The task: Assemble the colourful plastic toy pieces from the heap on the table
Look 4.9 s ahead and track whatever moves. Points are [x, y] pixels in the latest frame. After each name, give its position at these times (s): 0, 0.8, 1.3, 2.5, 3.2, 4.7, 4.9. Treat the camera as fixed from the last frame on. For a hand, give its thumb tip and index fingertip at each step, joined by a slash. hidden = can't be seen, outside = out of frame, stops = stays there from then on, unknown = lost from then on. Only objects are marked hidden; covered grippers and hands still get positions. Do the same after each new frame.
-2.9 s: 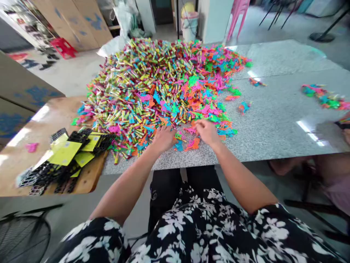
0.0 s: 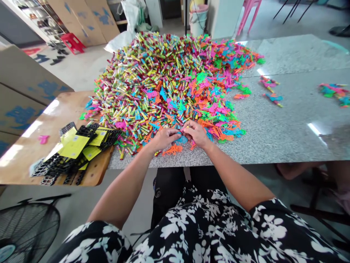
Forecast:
blue plastic toy gun: [181, 138] [182, 138] hidden [244, 104] stops
orange plastic toy gun: [173, 150] [173, 150] [176, 149] [177, 141] [176, 141] [254, 101] [254, 101]
left hand: [181, 136]/[182, 138] [183, 138]/[182, 139] [179, 149]/[171, 145] [178, 139]/[172, 144] [177, 139]/[172, 145] [168, 134]/[166, 129] [168, 125]/[166, 122]
right hand: [183, 130]/[184, 129] [185, 134]/[187, 132] [221, 111]/[219, 111] [178, 133]/[179, 130] [178, 135]/[179, 131] [179, 125]/[180, 124] [181, 124]/[182, 127]

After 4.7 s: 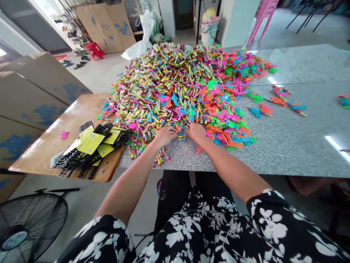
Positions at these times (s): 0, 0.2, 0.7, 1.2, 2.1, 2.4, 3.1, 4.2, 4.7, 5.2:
blue plastic toy gun: [180, 132] [178, 132] [181, 131] [183, 132] [295, 110] [295, 110] [295, 110] [295, 110] [295, 110] hidden
blue plastic toy gun: hidden hidden hidden hidden hidden [183, 119] [193, 122] [194, 130] [198, 129] [232, 121]
left hand: [177, 136]/[175, 131] [178, 129]/[175, 125] [182, 127]/[179, 127] [186, 128]/[181, 128] [180, 132]/[177, 117] [181, 132]/[187, 121] [194, 123]/[191, 128] [196, 125]/[195, 131] [200, 133]/[197, 140] [209, 156]/[202, 149]
right hand: [188, 129]/[189, 128] [191, 128]/[191, 131] [189, 130]/[187, 128] [190, 133]/[187, 131] [182, 138]/[185, 132] [183, 142]/[183, 141] [201, 126]/[200, 125] [204, 130]/[202, 129] [205, 134]/[203, 132] [232, 110]/[228, 107]

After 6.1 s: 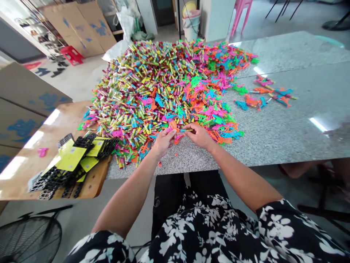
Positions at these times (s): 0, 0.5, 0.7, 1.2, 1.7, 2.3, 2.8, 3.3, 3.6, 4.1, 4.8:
orange plastic toy gun: [174, 129] [177, 129] [178, 131] [187, 124] [263, 101] stops
yellow candy tube: [185, 131] [188, 132] [188, 131] [199, 122] [273, 107] stops
pink and orange toy gun: hidden hidden hidden hidden [172, 133] [165, 127] [170, 128] [188, 121] [262, 106] stops
yellow candy tube: hidden hidden hidden hidden hidden [179, 133] [181, 131] [197, 125] [217, 117] [253, 102] [253, 102]
pink and blue toy gun: hidden hidden hidden hidden hidden hidden hidden hidden hidden [167, 123] [177, 130]
left hand: [178, 130]/[174, 136] [180, 131]/[175, 138] [180, 132]/[175, 139] [181, 135]/[179, 135] [174, 136]/[172, 135] [171, 124]/[170, 125] [174, 123]/[173, 124] [175, 119]/[175, 119] [173, 123]/[167, 115] [170, 126]/[168, 124] [180, 130]/[180, 132]
right hand: [184, 133]/[183, 131] [186, 132]/[185, 132] [185, 131]/[185, 132] [196, 121]/[196, 122] [180, 126]/[181, 127] [179, 134]/[182, 132] [181, 132]/[184, 131] [197, 125]/[201, 125] [191, 121]/[191, 122] [180, 123]/[181, 123] [182, 123]/[184, 123]

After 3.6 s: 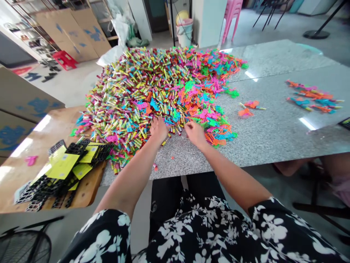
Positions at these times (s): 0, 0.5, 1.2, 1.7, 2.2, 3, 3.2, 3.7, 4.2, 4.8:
yellow candy tube: [211, 120] [245, 104] stops
pink and blue toy gun: hidden [162, 127] [172, 133] [176, 138] [182, 145] [248, 92] stops
green and blue toy gun: hidden hidden hidden hidden hidden [166, 127] [163, 129] [168, 128] [169, 128] [248, 101]
left hand: [170, 127]/[163, 119] [166, 130]/[164, 127] [176, 134]/[175, 135] [179, 139]/[175, 142] [183, 141]/[180, 141] [169, 134]/[168, 129] [167, 134]/[169, 133] [175, 133]/[174, 136] [176, 132]/[174, 137] [197, 129]/[188, 123]
right hand: [186, 124]/[187, 125] [176, 127]/[177, 127] [178, 127]/[179, 127] [180, 131]/[177, 131] [189, 139]/[187, 140] [181, 122]/[184, 121] [179, 125]/[179, 125] [178, 126]/[179, 128] [180, 128]/[180, 129] [235, 110]/[227, 115]

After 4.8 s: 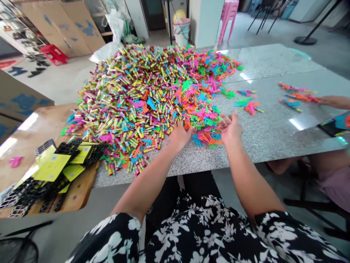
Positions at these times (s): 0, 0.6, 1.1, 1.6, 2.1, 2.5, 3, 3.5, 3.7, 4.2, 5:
green and blue toy gun: [243, 102] [277, 113] [277, 113] hidden hidden hidden hidden hidden hidden hidden hidden
pink plastic toy gun: [188, 126] [171, 131] [162, 133] [167, 131] [168, 129] [171, 130] [175, 129] [181, 129] [214, 108] hidden hidden
yellow candy tube: hidden hidden hidden [172, 135] [171, 137] [173, 138] [177, 136] [184, 134] [212, 115] hidden hidden
orange plastic toy gun: hidden hidden hidden hidden hidden hidden hidden hidden [182, 140] [171, 146] [171, 143]
left hand: [194, 129]/[185, 123] [170, 128]/[172, 128] [159, 131]/[157, 132] [160, 124]/[163, 128] [158, 123]/[160, 134] [161, 124]/[165, 130] [165, 124]/[169, 131] unknown
right hand: [231, 111]/[224, 115] [190, 126]/[188, 128] [175, 131]/[177, 131] [173, 136]/[175, 134] [172, 138]/[173, 137] [175, 137]/[175, 138] [179, 136]/[177, 134] [188, 132]/[186, 132] [211, 117]/[207, 117] [173, 133]/[174, 130] [176, 136]/[179, 137]

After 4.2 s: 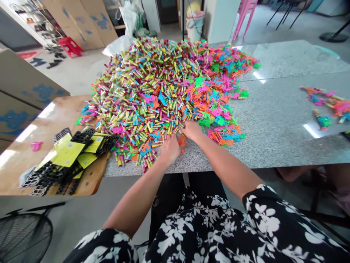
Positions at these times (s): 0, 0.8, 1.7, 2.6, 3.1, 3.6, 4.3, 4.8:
orange plastic toy gun: [182, 142] [181, 138] [186, 143] [282, 84] stops
blue plastic toy gun: hidden hidden hidden [152, 139] [163, 138] [170, 142] [179, 150] [251, 100]
yellow candy tube: hidden hidden hidden [180, 134] [172, 135] [178, 139] [181, 143] [249, 111]
left hand: [185, 144]/[178, 138] [183, 138]/[179, 132] [188, 141]/[184, 130] [152, 148]/[150, 140] [167, 140]/[168, 140] [176, 147]/[174, 150] [182, 155]/[176, 158] [198, 136]/[196, 131]
right hand: [181, 129]/[183, 127] [186, 133]/[189, 133] [191, 140]/[189, 137] [181, 136]/[181, 135] [171, 135]/[171, 135] [177, 135]/[180, 137] [179, 142]/[182, 144] [245, 115]/[239, 119]

